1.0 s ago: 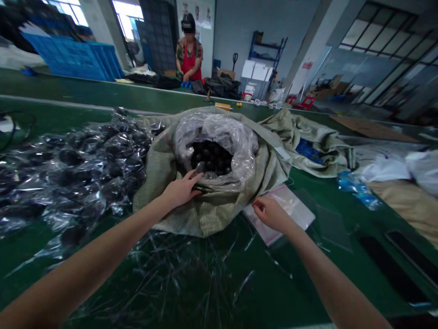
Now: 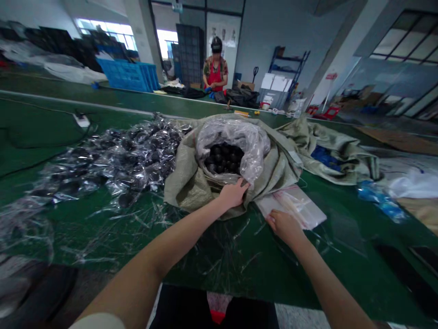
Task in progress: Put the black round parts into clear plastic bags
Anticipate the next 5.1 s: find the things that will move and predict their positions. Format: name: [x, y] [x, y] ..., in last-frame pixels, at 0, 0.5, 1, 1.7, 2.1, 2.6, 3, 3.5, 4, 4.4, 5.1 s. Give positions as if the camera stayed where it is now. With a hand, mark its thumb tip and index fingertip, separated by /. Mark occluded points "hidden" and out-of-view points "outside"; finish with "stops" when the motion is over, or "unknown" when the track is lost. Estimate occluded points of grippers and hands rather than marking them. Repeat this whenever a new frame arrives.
small clear plastic bag: [272, 210] [280, 202] [232, 154] [235, 160] [231, 153] [231, 151] [233, 160] [216, 155] [210, 155] [213, 159] [218, 157]
black round part: hidden hidden hidden hidden hidden hidden hidden hidden [225, 158] [217, 148] [222, 157]
left hand: [246, 198]/[251, 182] [243, 194]/[250, 180] [232, 157]/[235, 164] [240, 167]/[238, 164] [228, 157]/[229, 163] [231, 160]/[228, 163] [228, 162]/[225, 167] [211, 151]/[208, 158] [206, 151]/[203, 156] [214, 157]/[211, 160] [212, 149]/[211, 157]
right hand: [269, 217]/[272, 221] [278, 204]/[285, 208] [243, 151]/[251, 153] [240, 150]/[239, 163] [233, 157]/[238, 157] [236, 160]/[236, 154] [239, 164]/[236, 158] [236, 155]/[236, 155] [228, 158]/[227, 155] [222, 153]/[222, 147] [225, 162]/[223, 154]

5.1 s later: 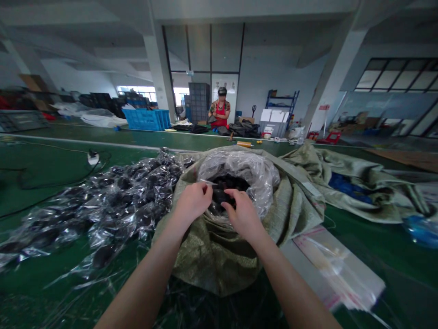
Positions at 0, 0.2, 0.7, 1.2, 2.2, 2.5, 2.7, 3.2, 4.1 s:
small clear plastic bag: [218, 196] [221, 197] [219, 197] [219, 194] [230, 198] [230, 203] [229, 205] [229, 208] [231, 226]
black round part: [222, 197] [224, 198] [224, 199] [224, 200] [229, 203] [229, 208] [228, 209] [229, 213] [229, 234]
left hand: [210, 187]/[209, 197] [214, 187]/[213, 198] [216, 189]/[216, 199] [217, 196]/[216, 205] unknown
right hand: [225, 203]/[223, 193] [226, 202]/[223, 191] [226, 198]/[225, 190] [225, 199]/[226, 187] [237, 181]/[236, 184] [237, 192]/[237, 195] [241, 195]/[240, 196] [244, 196]/[243, 200] [237, 204]/[237, 206]

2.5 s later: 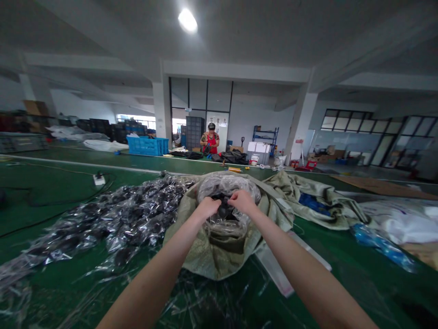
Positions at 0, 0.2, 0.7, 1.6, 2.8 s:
small clear plastic bag: [224, 208] [224, 210] [224, 211] [225, 224] [224, 229]
black round part: [224, 212] [223, 212] [224, 214] [224, 229] [220, 235]
right hand: [229, 201]/[229, 203] [231, 203]/[231, 204] [233, 203]/[233, 205] [229, 208]/[229, 210] [227, 215]/[228, 218]

